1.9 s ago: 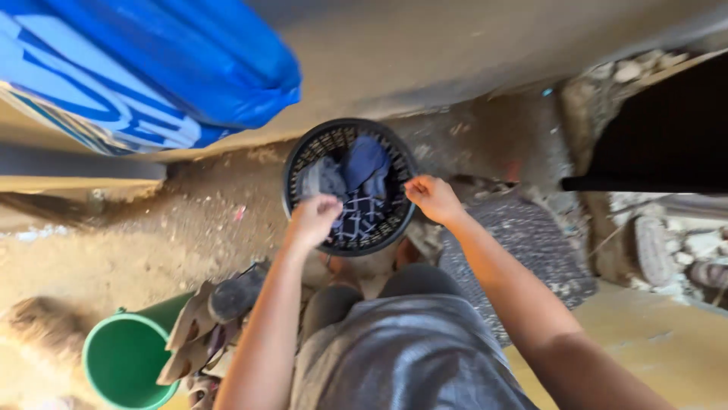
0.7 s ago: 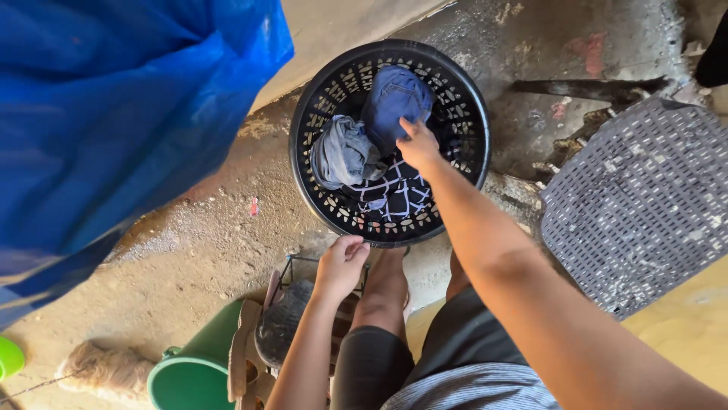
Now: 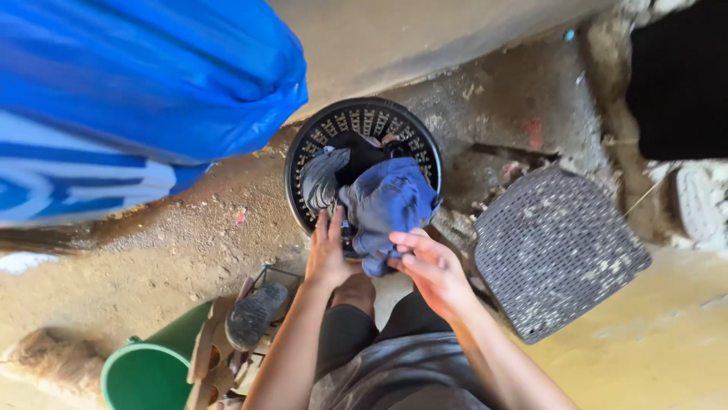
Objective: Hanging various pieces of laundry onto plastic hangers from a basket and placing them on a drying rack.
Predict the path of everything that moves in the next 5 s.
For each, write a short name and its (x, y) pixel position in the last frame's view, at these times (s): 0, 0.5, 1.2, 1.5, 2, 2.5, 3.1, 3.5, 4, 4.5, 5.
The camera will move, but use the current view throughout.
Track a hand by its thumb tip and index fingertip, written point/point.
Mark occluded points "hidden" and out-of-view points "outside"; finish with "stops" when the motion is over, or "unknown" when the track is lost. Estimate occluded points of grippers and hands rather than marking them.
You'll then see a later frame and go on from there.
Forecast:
blue shorts with black waistband: (389, 207) (355, 235) (352, 313) (358, 332) (398, 329) (402, 330) (399, 346) (425, 327) (389, 334) (415, 312) (348, 281)
left hand: (364, 267)/(337, 206) (341, 244)/(338, 222) (324, 318)/(309, 263) (400, 331)/(317, 267) (332, 295)/(335, 261) (352, 259)/(358, 240) (387, 359)/(375, 303) (386, 326)/(384, 294) (379, 318)/(384, 275) (398, 352)/(404, 288) (295, 261)/(272, 264)
right hand: (404, 261)/(391, 241) (441, 237)/(427, 215) (403, 293)/(410, 300) (414, 322)/(420, 327) (439, 289)/(436, 300) (470, 382)/(476, 320) (443, 295)/(433, 276) (465, 287)/(434, 270) (444, 269)/(436, 287) (434, 254)/(407, 243) (409, 340)/(398, 299)

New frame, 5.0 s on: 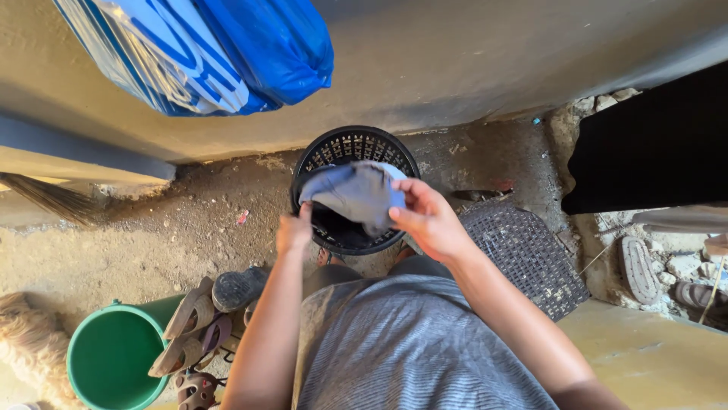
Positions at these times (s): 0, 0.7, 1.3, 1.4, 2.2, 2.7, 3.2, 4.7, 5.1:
blue shorts with black waistband: (353, 199) (369, 198) (377, 206) (377, 208) (360, 201) (352, 201) (354, 199) (375, 215) (361, 198)
left hand: (311, 203)/(290, 209) (327, 215)/(305, 200) (261, 223)/(272, 222) (257, 213)/(275, 212) (316, 189)/(338, 188) (333, 200)/(348, 186) (325, 205)/(341, 195) (343, 228)/(360, 214) (306, 192)/(309, 183)
right hand: (391, 215)/(387, 193) (429, 190)/(415, 164) (497, 167)/(492, 168) (508, 167)/(502, 168) (477, 166)/(494, 148) (399, 201)/(393, 199) (400, 190)/(397, 201) (427, 183)/(420, 160) (507, 173)/(525, 155)

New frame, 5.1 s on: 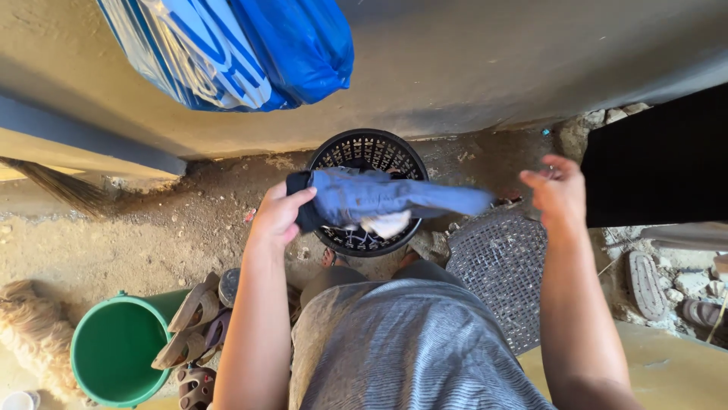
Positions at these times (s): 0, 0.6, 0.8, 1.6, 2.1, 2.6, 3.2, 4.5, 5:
blue shorts with black waistband: (370, 199) (378, 192) (392, 192) (418, 189) (446, 172) (483, 195) (573, 202) (509, 172) (427, 176)
purple plastic hanger: hidden hidden hidden hidden hidden hidden outside (657, 203) (558, 110)
left hand: (316, 192)/(319, 184) (408, 233)/(388, 192) (397, 236)/(382, 186) (321, 182)/(316, 172) (375, 116)/(375, 98) (582, 81)/(587, 66) (645, 92)/(654, 71) (527, 107)/(554, 78) (430, 130)/(457, 85)
right hand: (515, 178)/(533, 160) (393, 228)/(391, 213) (411, 190)/(406, 183) (537, 160)/(538, 140) (547, 187)/(539, 169) outside outside (652, 258)/(627, 246) (576, 145)/(538, 161)

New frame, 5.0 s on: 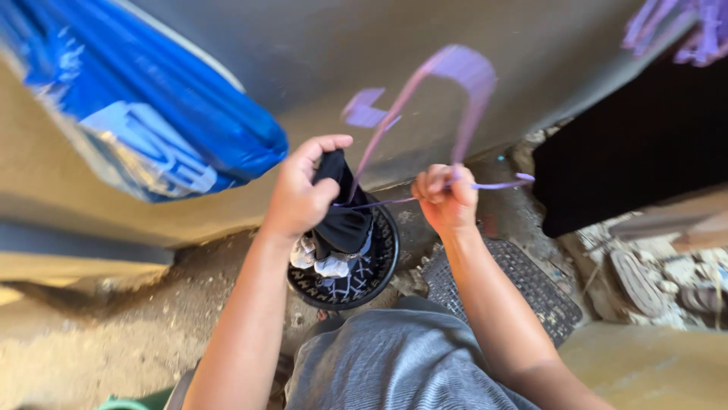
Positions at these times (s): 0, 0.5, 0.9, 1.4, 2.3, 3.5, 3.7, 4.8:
blue shorts with black waistband: (339, 222) (306, 233) (318, 228) (344, 217) (382, 214) (526, 321) (573, 345) (664, 127)
purple plastic hanger: (438, 148) (317, 175) (322, 197) (356, 209) (384, 158) (640, 213) (722, 222) outside
left hand: (333, 184)/(345, 146) (220, 198)/(207, 176) (178, 221)/(171, 194) (207, 190)/(205, 170) (331, 174)/(321, 177) (579, 194)/(584, 171) (592, 193)/(615, 158) (531, 174)/(545, 142)
right hand: (461, 173)/(437, 191) (370, 151)/(378, 185) (356, 185)/(384, 208) (375, 195)/(402, 212) (460, 189)/(464, 152) outside outside outside

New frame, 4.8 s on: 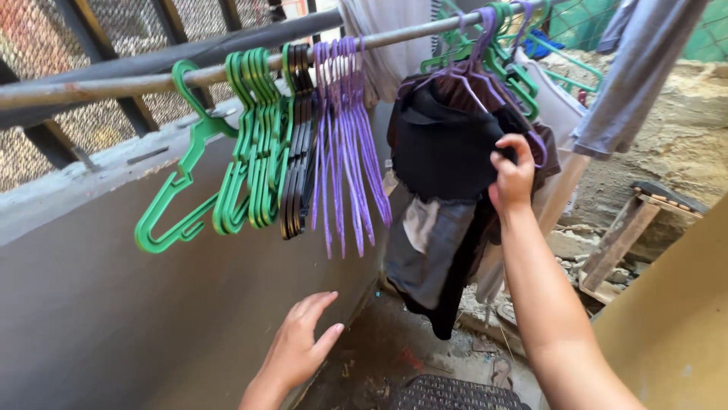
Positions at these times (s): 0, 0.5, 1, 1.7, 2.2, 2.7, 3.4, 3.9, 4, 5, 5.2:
purple plastic hanger: (469, 75) (486, 96) hidden hidden hidden hidden hidden hidden hidden hidden hidden
left hand: (338, 328)/(332, 295) (326, 387)/(320, 358) outside outside outside outside outside outside outside outside outside
right hand: (493, 158)/(502, 144) (502, 242)/(519, 227) (350, 394)/(346, 383) outside outside outside outside outside outside outside outside

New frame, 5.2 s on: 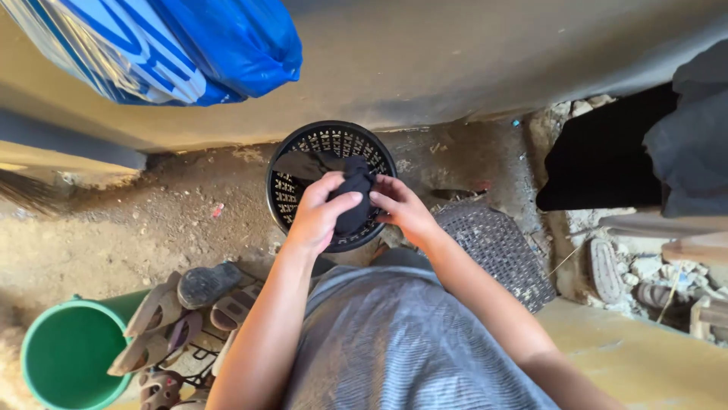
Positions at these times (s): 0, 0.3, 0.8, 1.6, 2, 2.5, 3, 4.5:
black shirt with colorful print: (348, 194) (351, 201) (340, 204) (358, 218) (357, 207) (365, 203) (355, 208) (281, 239)
left hand: (353, 197)/(354, 191) (351, 184)/(347, 185) (315, 181)/(318, 155) (359, 204)/(353, 191) (320, 175)/(335, 179) (354, 178)/(372, 179) (357, 186)/(364, 177) (327, 220)/(288, 201)
right hand: (373, 196)/(369, 182) (368, 192)/(377, 169) (377, 201)/(373, 200) (393, 208)/(381, 208) (440, 174)/(443, 170) (387, 183)/(378, 184) (388, 192)/(379, 188) (342, 196)/(307, 189)

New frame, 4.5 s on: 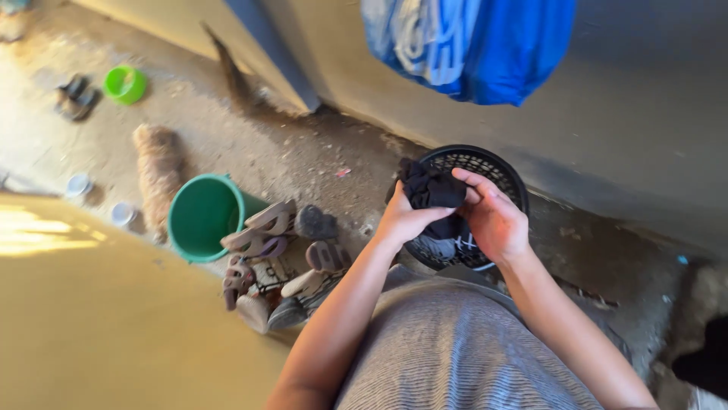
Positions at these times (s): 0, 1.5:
black shirt with colorful print: (432, 194) (489, 240)
left hand: (452, 209)/(422, 178) (479, 222)/(476, 198)
right hand: (490, 194)/(458, 173) (519, 231)/(489, 224)

